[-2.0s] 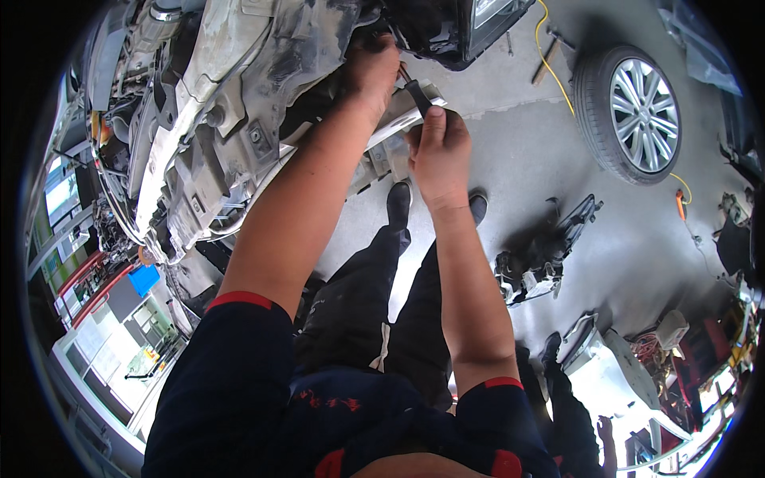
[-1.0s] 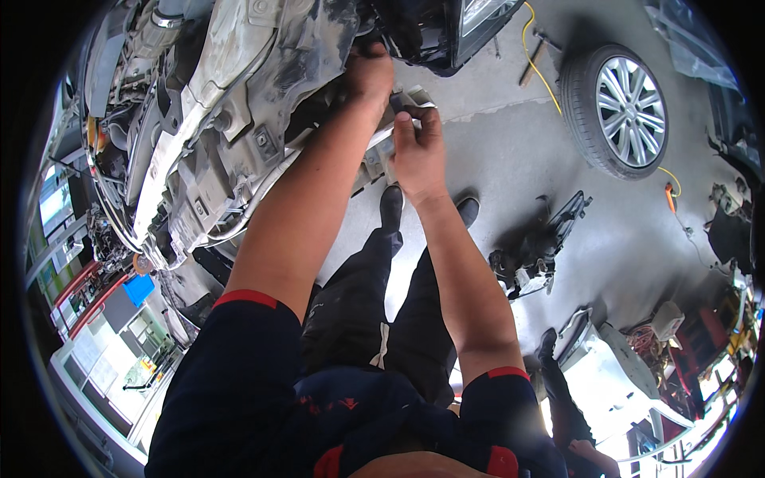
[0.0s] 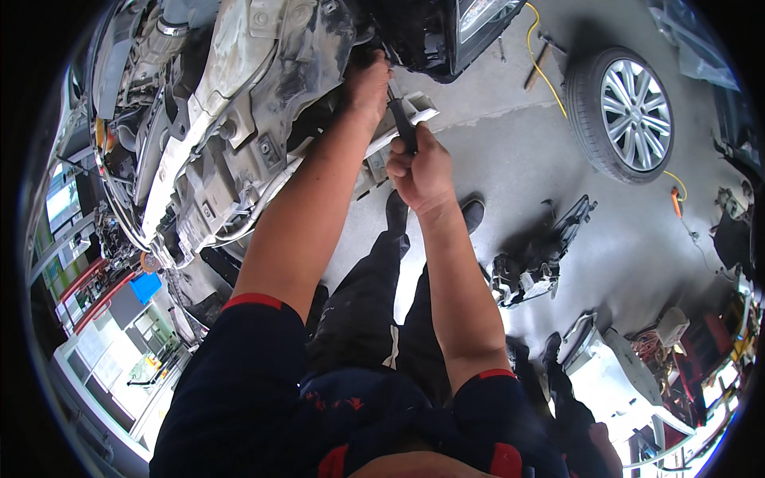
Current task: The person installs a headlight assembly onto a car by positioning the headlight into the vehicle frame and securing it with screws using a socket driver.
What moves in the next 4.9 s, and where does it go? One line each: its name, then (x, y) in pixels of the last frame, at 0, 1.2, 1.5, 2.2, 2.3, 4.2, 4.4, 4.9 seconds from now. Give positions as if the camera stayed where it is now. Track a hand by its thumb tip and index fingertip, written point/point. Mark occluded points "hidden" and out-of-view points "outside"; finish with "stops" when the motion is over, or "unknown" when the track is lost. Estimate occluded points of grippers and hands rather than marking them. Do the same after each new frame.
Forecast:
left hand: (380, 48)/(380, 48) (358, 62)/(363, 52) (354, 63)/(358, 54) (358, 72)/(362, 63) (360, 71)/(366, 63) stops
right hand: (421, 125)/(401, 128) (404, 129)/(390, 140) (416, 125)/(392, 134) (414, 126)/(414, 128) (417, 126)/(410, 131) (415, 125)/(401, 137) (408, 126)/(407, 136) (412, 127)/(397, 137)

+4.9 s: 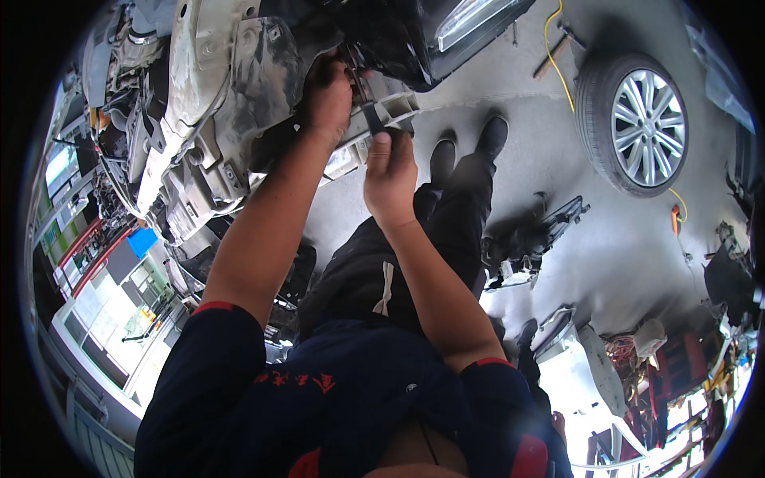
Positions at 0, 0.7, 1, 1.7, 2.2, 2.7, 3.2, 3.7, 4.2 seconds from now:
left hand: (341, 59)/(353, 51) (336, 62)/(350, 52) (340, 60)/(343, 49) (336, 63)/(348, 53) (334, 63)/(346, 54) (329, 64)/(337, 57) (321, 66)/(336, 65) (325, 67)/(347, 71) (334, 69)/(355, 77)
right hand: (388, 130)/(373, 137) (385, 129)/(365, 144) (393, 127)/(360, 142) (389, 128)/(362, 147) (384, 126)/(360, 146) (358, 132)/(365, 140) (354, 130)/(363, 130) (359, 115)/(363, 119) (353, 115)/(361, 112)

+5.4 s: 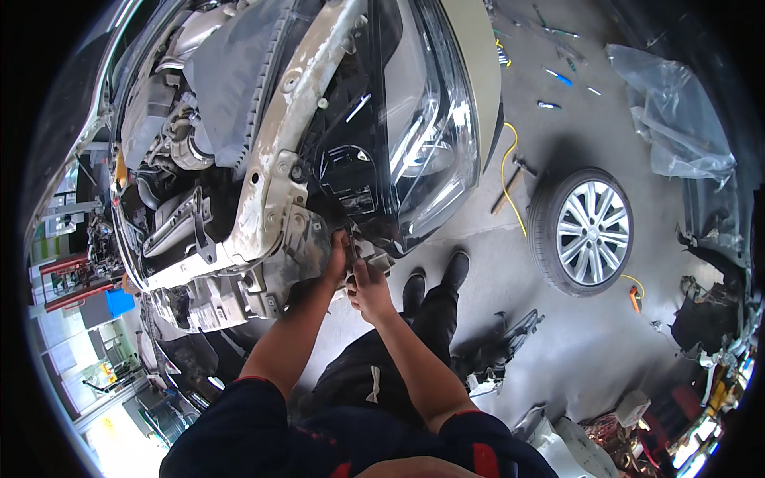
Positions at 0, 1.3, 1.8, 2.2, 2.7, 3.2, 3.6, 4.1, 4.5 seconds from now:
socket driver with black handle and chrome shaft: (356, 257) (354, 261) (473, 308) (534, 232) (480, 50) (485, 66) (484, 58) (462, 21) (457, 7)
left hand: (339, 228)/(353, 235) (338, 223)/(352, 228) (354, 225)/(349, 226) (347, 257)/(346, 255) (400, 72)/(353, 56) (435, 47)/(358, 25) (433, 56)/(348, 26) (439, 51)/(353, 16) (437, 48)/(352, 15)
right hand: (356, 257)/(353, 272) (359, 262)/(351, 281) (481, 325)/(483, 323) (540, 247)/(533, 244) (454, 57)/(470, 71) (454, 76)/(482, 93) (454, 69)/(478, 83) (443, 28)/(461, 42) (439, 16)/(451, 23)

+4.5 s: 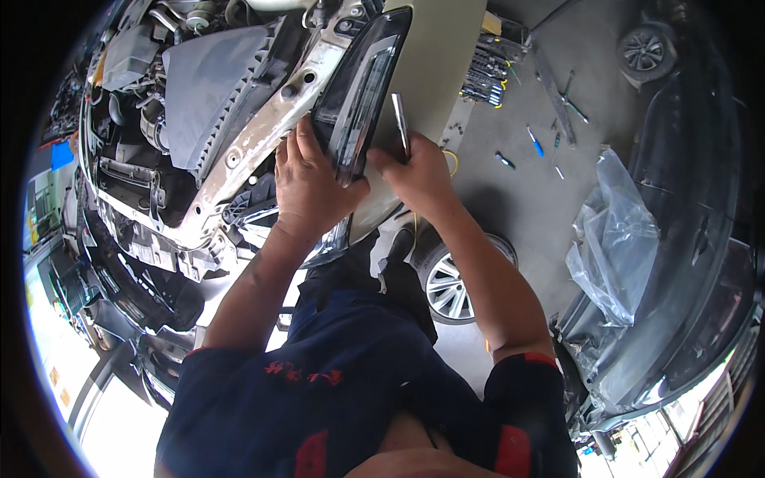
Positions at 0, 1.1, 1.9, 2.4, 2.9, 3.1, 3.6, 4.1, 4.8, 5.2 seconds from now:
socket driver with black handle and chrome shaft: (405, 141) (392, 124) (389, 198) (390, 197) (401, 187) (402, 189) (503, 183) (512, 2) outside outside
left hand: (355, 179)/(303, 117) (358, 176)/(305, 119) (358, 170)/(304, 111) (361, 165)/(301, 115) (357, 161)/(303, 105) (360, 163)/(308, 107) (361, 148)/(308, 103) (315, 108)/(300, 127) (298, 107)/(303, 130) (305, 100)/(310, 120)
right hand: (376, 151)/(388, 153) (376, 133)/(377, 147) (359, 202)/(371, 202) (358, 201)/(373, 202) (368, 195)/(381, 197) (369, 196)/(378, 194) (504, 186)/(496, 148) (555, 17)/outside outside outside

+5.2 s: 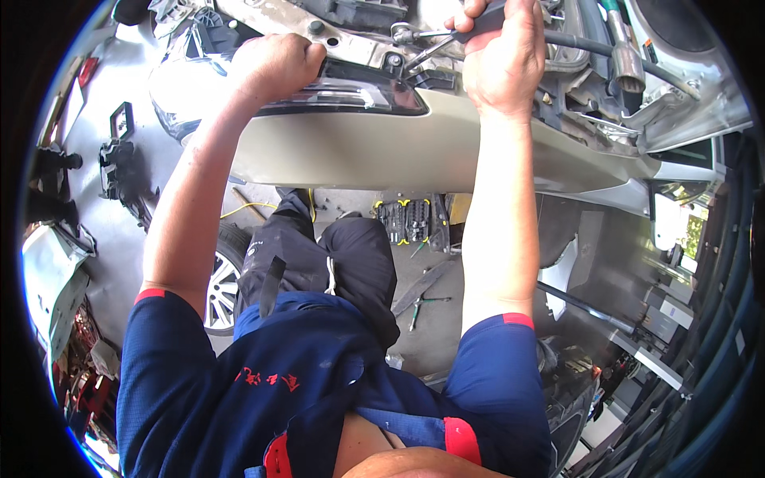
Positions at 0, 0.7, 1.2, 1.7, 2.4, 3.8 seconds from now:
socket driver with black handle and chrome shaft: (454, 36) (417, 22) (413, 29) (410, 32) (403, 34) (398, 57)
left hand: (315, 46)/(297, 58) (310, 48)/(293, 63) (313, 45)/(299, 56) (308, 53)/(288, 62) (296, 54)/(277, 62) (287, 56)/(269, 64)

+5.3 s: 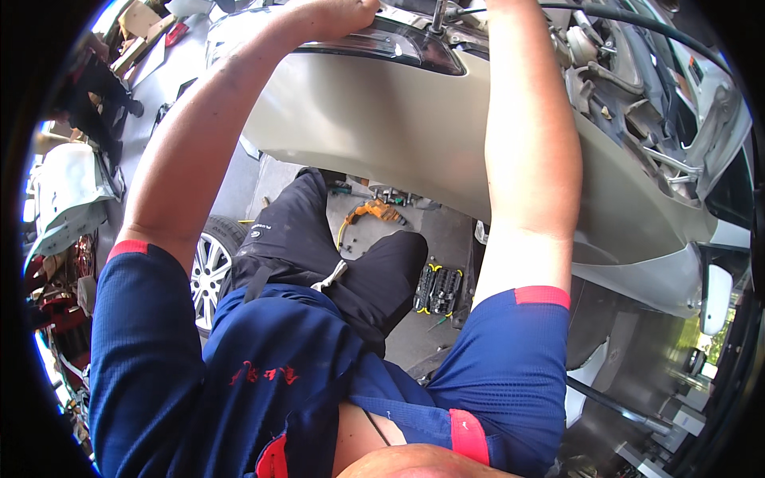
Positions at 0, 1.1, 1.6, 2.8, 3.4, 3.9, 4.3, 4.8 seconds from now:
socket driver with black handle and chrome shaft: (440, 8) outside outside outside outside outside outside (448, 5)
left hand: (351, 23)/(346, 15) (373, 10)/(352, 26) (375, 10)/(352, 32) (380, 14)/(360, 28) (378, 12)/(357, 31) (367, 19)/(353, 24) (376, 12)/(355, 33) (374, 7)/(361, 23)

